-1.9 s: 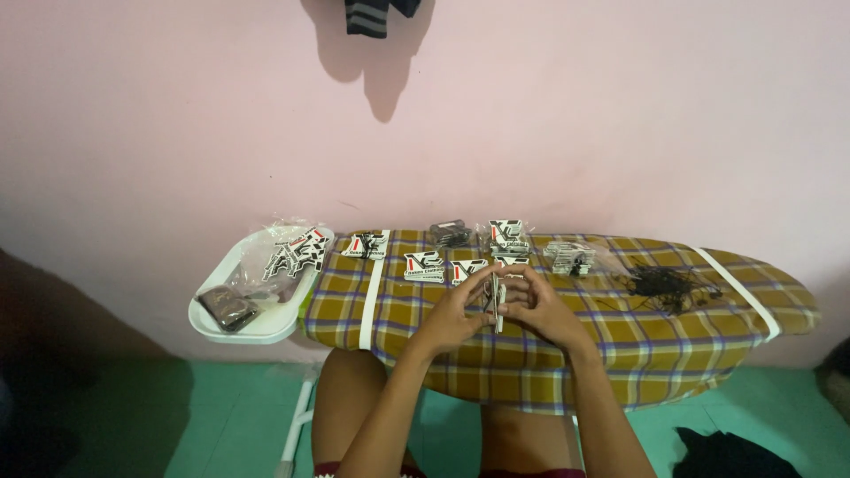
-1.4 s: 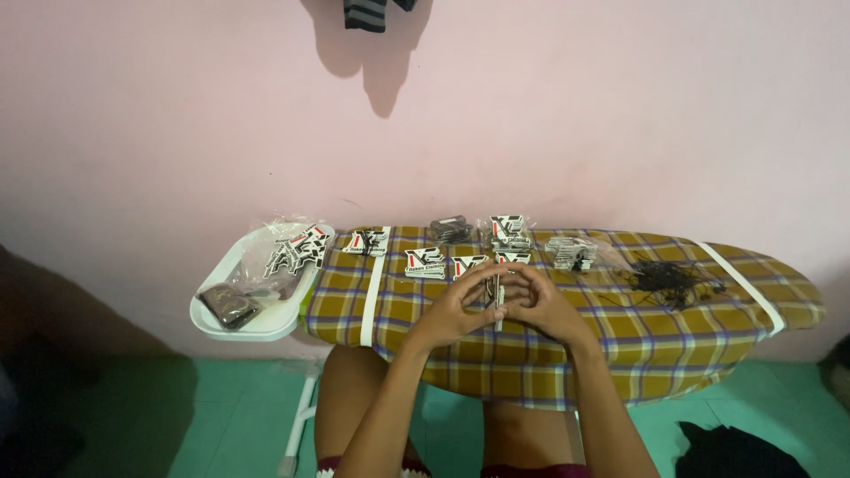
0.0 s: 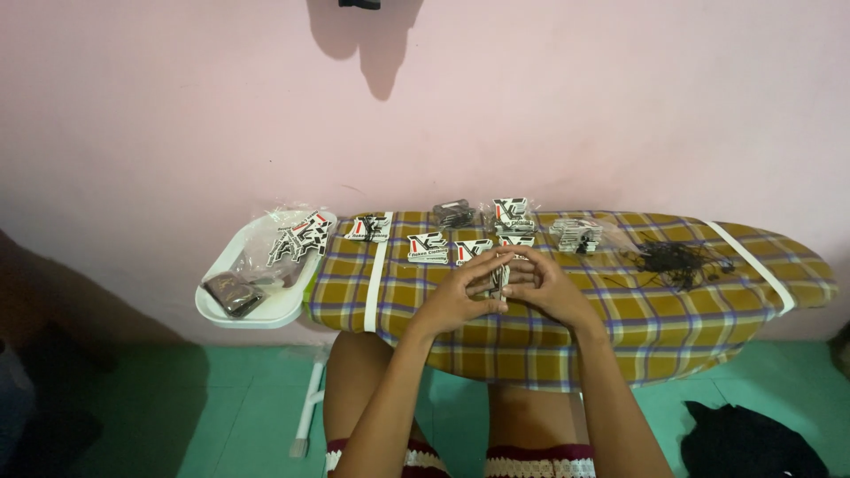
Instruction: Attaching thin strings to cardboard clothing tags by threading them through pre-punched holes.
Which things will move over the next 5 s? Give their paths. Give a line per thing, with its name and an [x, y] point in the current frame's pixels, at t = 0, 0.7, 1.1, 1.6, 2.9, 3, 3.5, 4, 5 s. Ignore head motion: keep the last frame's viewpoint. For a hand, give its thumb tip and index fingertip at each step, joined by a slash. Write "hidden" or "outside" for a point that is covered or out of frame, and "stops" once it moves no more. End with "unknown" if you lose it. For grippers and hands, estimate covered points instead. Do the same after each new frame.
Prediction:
stack of printed clothing tags: [501, 279] [502, 282] [501, 282] [499, 281] [497, 278] [496, 277] [498, 277] [498, 275] [524, 256]
printed cardboard clothing tag: hidden hidden hidden hidden [315, 222] [314, 224] [315, 219] [306, 211] [478, 245]
left hand: [512, 311]/[513, 254] [503, 311]/[498, 248] [357, 260]/[345, 233] [339, 271]/[327, 259] [322, 237]/[312, 225] [323, 238]/[311, 220] [307, 235]/[306, 213] [288, 221]/[286, 204] [473, 265]/[474, 239]
right hand: [505, 293]/[502, 248] [497, 305]/[492, 276] [498, 303]/[493, 276] [497, 304]/[492, 278] [498, 296]/[495, 271] [499, 295]/[496, 270] [498, 297]/[494, 272] [495, 296]/[493, 272] [521, 281]/[526, 218]

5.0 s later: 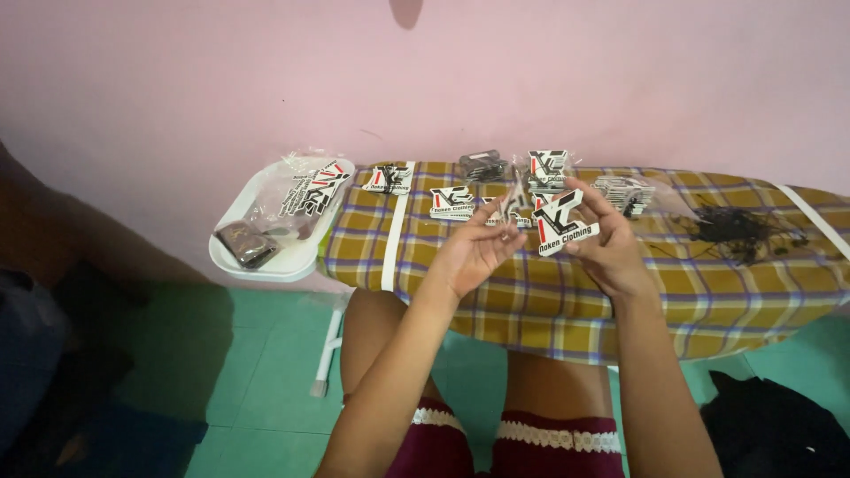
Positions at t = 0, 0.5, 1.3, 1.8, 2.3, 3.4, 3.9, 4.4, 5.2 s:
stack of printed clothing tags: [564, 222] [557, 225] [553, 228] [544, 236] [537, 240] [532, 245] [533, 246] [552, 229] [534, 241]
printed cardboard clothing tag: [511, 206] [548, 229] [552, 228] hidden hidden hidden hidden hidden hidden
printed cardboard clothing tag: hidden hidden hidden hidden hidden [337, 164] [331, 169] [449, 198] [528, 241]
left hand: [504, 228]/[507, 198] [536, 236]/[531, 214] [534, 222]/[526, 245] [535, 234]/[527, 235] [544, 257]/[539, 234] [353, 170]/[341, 155] [334, 180]/[325, 167] [450, 163]/[467, 170] [525, 232]/[521, 225]
right hand: [559, 251]/[571, 178] [549, 258]/[560, 199] [539, 260]/[560, 194] [533, 272]/[546, 209] [528, 274]/[531, 201] [520, 271]/[514, 249] [519, 268]/[515, 245] [540, 264]/[584, 173] [526, 280]/[531, 212]

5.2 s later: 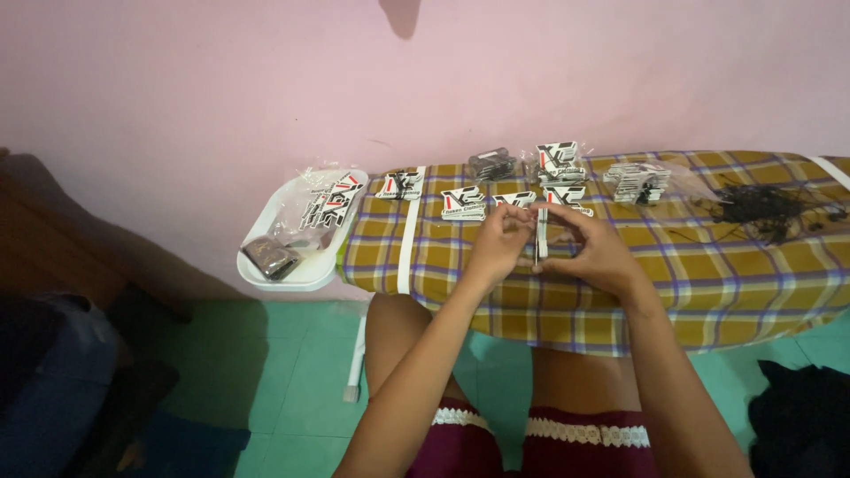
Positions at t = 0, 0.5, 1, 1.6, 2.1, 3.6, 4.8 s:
stack of printed clothing tags: [542, 235] [541, 236] [557, 218] [551, 227] [548, 228] [542, 242] [547, 245]
printed cardboard clothing tag: [343, 191] [343, 191] [343, 191] [340, 193] [362, 176] hidden hidden
left hand: [532, 227]/[529, 220] [553, 232]/[536, 237] [523, 210]/[515, 217] [350, 210]/[336, 200] [384, 172]/[368, 153] [552, 237]/[535, 246] [553, 248]/[537, 243]
right hand: [537, 274]/[536, 207] [536, 276]/[540, 211] [544, 257]/[560, 206] [546, 256]/[557, 205] [542, 267]/[552, 209] [534, 277]/[529, 211] [547, 244]/[551, 230]

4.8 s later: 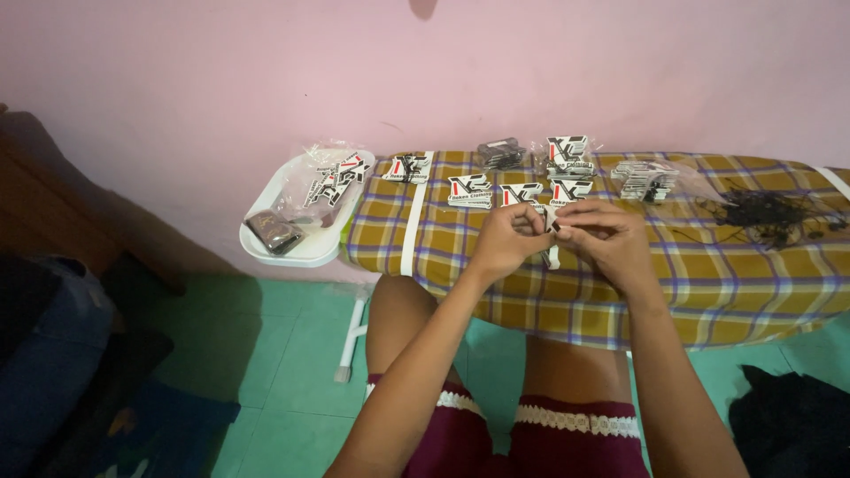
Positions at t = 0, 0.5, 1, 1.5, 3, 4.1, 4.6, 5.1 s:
stack of printed clothing tags: [552, 236] [550, 236] [532, 232] [537, 225] [534, 214] [541, 220] [521, 224] [533, 218]
left hand: [558, 239]/[542, 233] [555, 240]/[543, 208] [548, 226]/[556, 210] [543, 232]/[559, 225] [533, 218]/[537, 215] [540, 212]/[538, 203] [523, 212]/[523, 210] [523, 218]/[526, 206]
right hand: [553, 235]/[558, 221] [549, 233]/[554, 219] [526, 224]/[533, 209] [532, 213]/[539, 194] [527, 221]/[545, 180] [512, 248]/[526, 191] [511, 259]/[522, 170] [536, 223]/[543, 190]

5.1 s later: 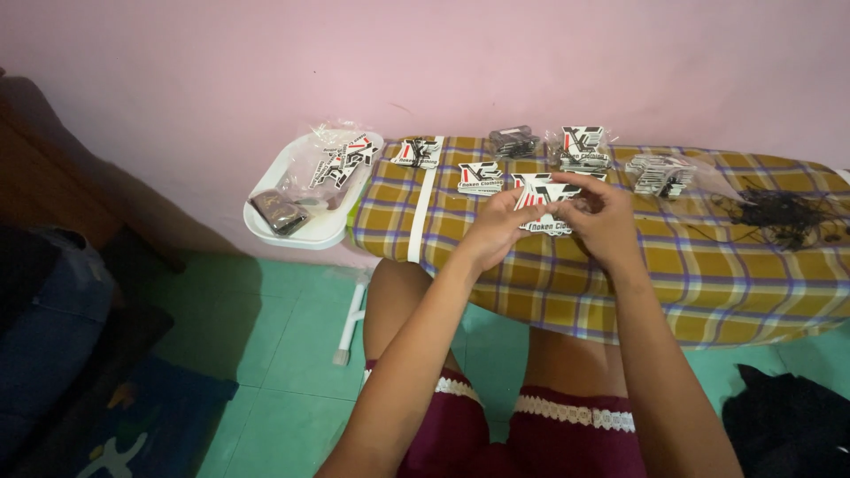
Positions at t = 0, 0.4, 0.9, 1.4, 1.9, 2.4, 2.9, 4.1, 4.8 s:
left hand: [535, 208]/[539, 196] [545, 197]/[546, 192] [544, 198]/[541, 191] [541, 191]/[536, 187] [543, 188]/[537, 188] [542, 188]/[538, 190] [537, 188]/[535, 189] [543, 193]/[540, 192] [539, 205]/[546, 192]
right hand: [549, 214]/[558, 180] [566, 188]/[582, 174] [563, 188]/[580, 171] [567, 192]/[583, 179] [564, 195]/[579, 178] [564, 193]/[584, 179] [560, 195]/[579, 166] [559, 195]/[574, 162] [552, 207]/[554, 172]

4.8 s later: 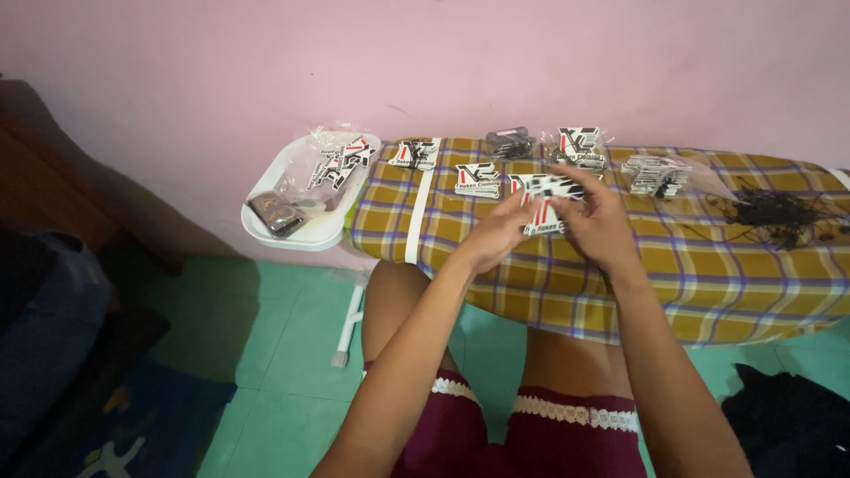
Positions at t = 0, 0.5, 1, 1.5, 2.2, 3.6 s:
stack of printed clothing tags: [547, 206] [537, 221] [535, 207] [537, 208] [531, 206] [531, 205]
left hand: [536, 206]/[543, 192] [525, 213]/[527, 205] [534, 201]/[542, 193] [535, 196]/[536, 201] [532, 191]/[535, 199] [533, 192]/[529, 201]
right hand: [549, 207]/[551, 172] [515, 243]/[539, 213] [517, 230]/[542, 211] [521, 230]/[545, 210] [519, 230]/[540, 208] [519, 232]/[543, 202]

